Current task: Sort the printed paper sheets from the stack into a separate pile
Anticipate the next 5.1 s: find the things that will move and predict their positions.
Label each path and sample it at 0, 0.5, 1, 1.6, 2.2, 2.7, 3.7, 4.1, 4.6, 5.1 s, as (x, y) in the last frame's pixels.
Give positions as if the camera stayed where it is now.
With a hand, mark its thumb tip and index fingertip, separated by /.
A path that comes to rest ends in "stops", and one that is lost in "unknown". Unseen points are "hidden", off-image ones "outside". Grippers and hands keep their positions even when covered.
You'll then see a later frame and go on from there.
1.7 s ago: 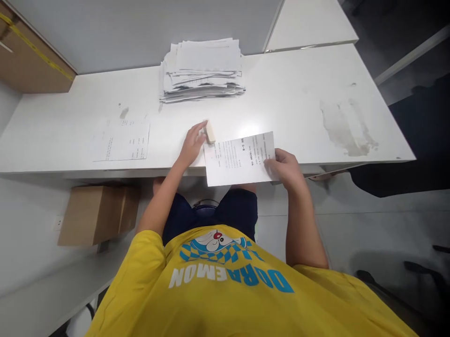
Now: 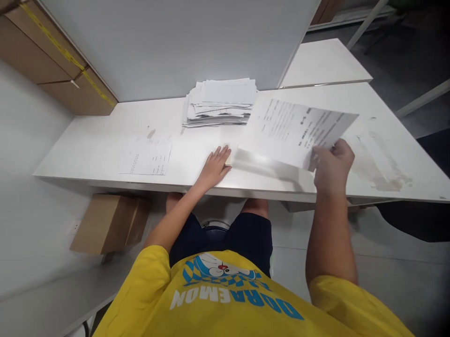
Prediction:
small cream stapler: hidden (221, 158) (212, 169) (218, 167) stops
printed sheets with bold headings: (295, 134) (233, 93) (229, 96) stops
printed sheets with text and table: (146, 156) (146, 156) (146, 156) (159, 160) (185, 173) (198, 179) (196, 183) (217, 163) (222, 169) (225, 162)
left hand: (231, 167)/(232, 150) (231, 168)/(234, 153) (229, 167)/(227, 149) (180, 171)/(172, 161) (178, 189)/(176, 175) (141, 171)/(140, 166) (180, 186)/(171, 171) (187, 166)/(186, 159) (198, 165)/(193, 162) (196, 161)/(193, 156)
right hand: (311, 149)/(316, 143) (258, 89)/(262, 86) (280, 136)/(279, 130) (251, 181)/(244, 179) (192, 186)/(193, 195) (214, 192)/(216, 202) (213, 196)/(215, 201) (236, 174)/(236, 172) (242, 167)/(242, 163) (252, 164)/(251, 158)

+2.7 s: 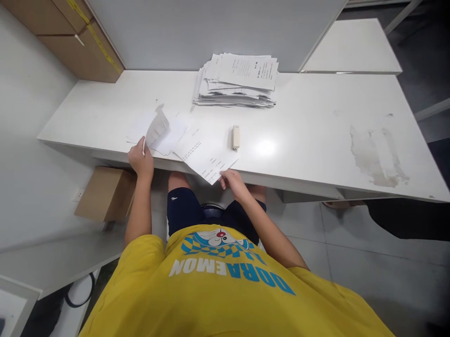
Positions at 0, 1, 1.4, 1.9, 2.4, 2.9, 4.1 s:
printed sheets with text and table: (204, 156) (202, 160) (225, 141) (230, 147) (234, 140) (240, 143) (266, 161)
left hand: (147, 142)/(146, 138) (186, 161)/(177, 147) (195, 142)/(193, 136) (206, 142)/(201, 139) (205, 137)/(202, 132) (209, 139)/(204, 135) (227, 151)/(243, 144)
right hand: (218, 170)/(219, 180) (216, 175)/(218, 179) (243, 154)/(242, 153) (249, 147)/(249, 145) (259, 146)/(259, 140) (268, 149)/(269, 146) (291, 170)/(293, 165)

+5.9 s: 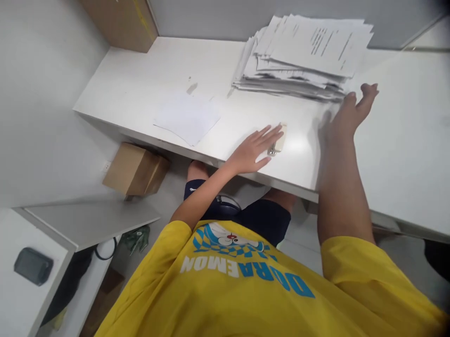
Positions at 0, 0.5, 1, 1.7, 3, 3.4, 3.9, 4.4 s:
white sheets with faint print: (188, 119) (193, 121) (210, 133) (210, 131) (252, 159) (253, 164) (257, 168) (253, 174)
left hand: (271, 155)/(284, 133) (201, 146)/(199, 135) (201, 157)/(212, 150) (194, 155)/(206, 144) (192, 154)/(202, 140) (189, 150)/(196, 138) (171, 135)/(168, 124) (211, 159)/(211, 166)
right hand: (349, 101)/(359, 86) (315, 158)/(314, 147) (258, 166)/(250, 163) (252, 168)/(245, 165) (261, 171)/(263, 164) (264, 177)/(267, 172) (262, 181)/(266, 176) (264, 184)/(267, 177)

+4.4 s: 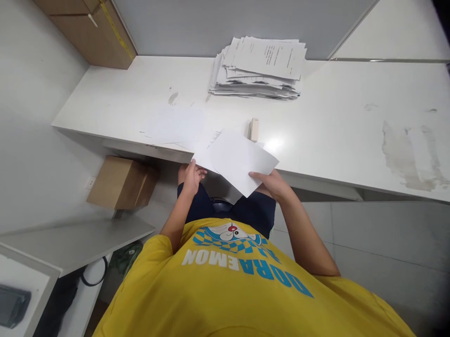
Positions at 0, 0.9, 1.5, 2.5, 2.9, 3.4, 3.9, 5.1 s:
white sheets with faint print: (236, 161) (216, 165) (224, 164) (259, 135) (269, 149) (269, 164) (271, 171) (288, 157)
left hand: (198, 157)/(199, 164) (192, 163)/(199, 166) (207, 172)/(205, 172) (226, 136)/(221, 131) (228, 152)/(226, 147) (224, 161)/(224, 159) (219, 158)/(226, 143) (241, 144)/(256, 141)
right hand: (248, 172)/(250, 167) (238, 171)/(224, 164) (247, 178)/(242, 174) (282, 147)/(276, 143) (291, 156)/(287, 155) (289, 173)/(285, 173) (290, 183)/(287, 179) (311, 168)/(308, 165)

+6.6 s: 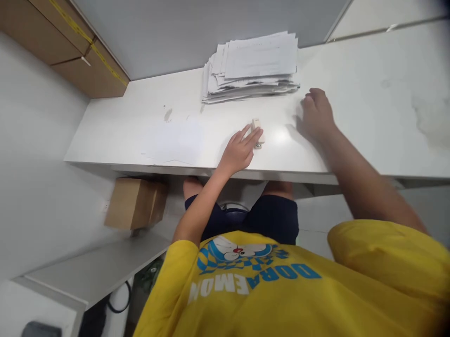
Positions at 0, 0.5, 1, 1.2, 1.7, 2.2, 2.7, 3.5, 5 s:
plain white sheets: (173, 141) (177, 142) (210, 158) (233, 171) (242, 174) (252, 178) (261, 169) (261, 149) (297, 157)
left hand: (249, 148)/(264, 132) (197, 167)/(192, 154) (217, 179)/(221, 176) (237, 194)/(242, 195) (196, 179)/(187, 175) (217, 181)/(211, 177) (224, 178)/(221, 180) (223, 157)/(217, 154) (245, 146)/(261, 138)
right hand: (305, 101)/(312, 91) (324, 163)/(325, 148) (273, 190)/(263, 191) (271, 180)/(254, 180) (267, 181)/(266, 177) (273, 180)/(274, 177) (275, 178)/(277, 174) (285, 157)/(291, 151) (328, 160)/(327, 146)

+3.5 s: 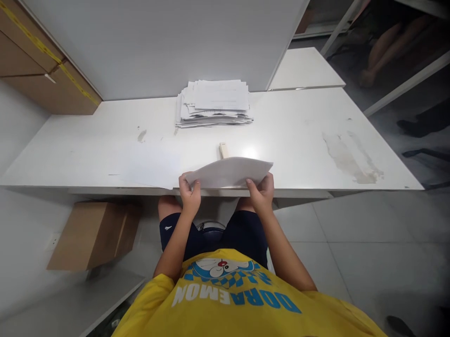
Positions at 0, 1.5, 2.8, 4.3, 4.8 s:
plain white sheets: (228, 172) (259, 178) (280, 171) (223, 99) (223, 99)
white sheets with faint lines: (148, 164) (148, 164) (152, 173) (141, 155) (220, 209)
left hand: (196, 180)/(192, 176) (217, 169)/(230, 162) (160, 194)/(164, 185) (121, 187)/(129, 174) (188, 212)/(192, 202)
right hand: (249, 179)/(254, 173) (282, 180)/(280, 169) (296, 184)/(301, 174) (263, 141)/(262, 131) (256, 231)/(235, 207)

